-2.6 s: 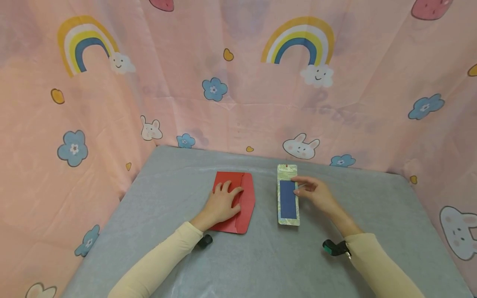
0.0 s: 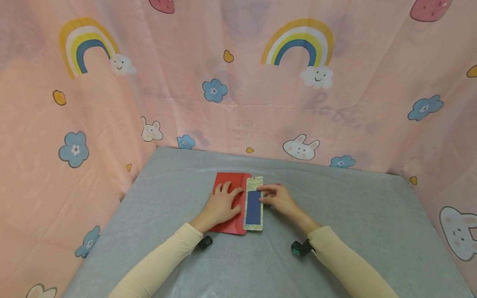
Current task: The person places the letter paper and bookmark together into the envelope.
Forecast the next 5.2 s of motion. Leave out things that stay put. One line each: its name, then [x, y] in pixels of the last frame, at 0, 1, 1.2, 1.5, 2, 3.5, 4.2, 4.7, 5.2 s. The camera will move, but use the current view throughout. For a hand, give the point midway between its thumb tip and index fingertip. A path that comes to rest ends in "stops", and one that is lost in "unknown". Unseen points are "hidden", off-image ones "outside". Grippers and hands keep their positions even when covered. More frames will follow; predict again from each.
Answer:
tasseled bookmark with blue letter paper: [254, 204] [247, 203] stops
right hand: [265, 194] [258, 193] [257, 193] [254, 192] [252, 193] [265, 181] [261, 182] [257, 183] [257, 184]

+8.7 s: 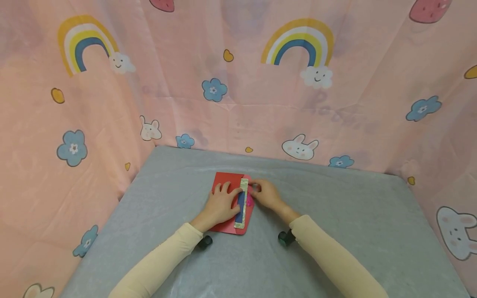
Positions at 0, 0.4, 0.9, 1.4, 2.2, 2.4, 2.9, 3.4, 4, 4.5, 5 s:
right hand: [256, 187] [256, 188] [255, 189] [254, 189] [251, 194] [250, 195] [248, 195] [249, 194] [255, 188] [251, 190] [250, 190]

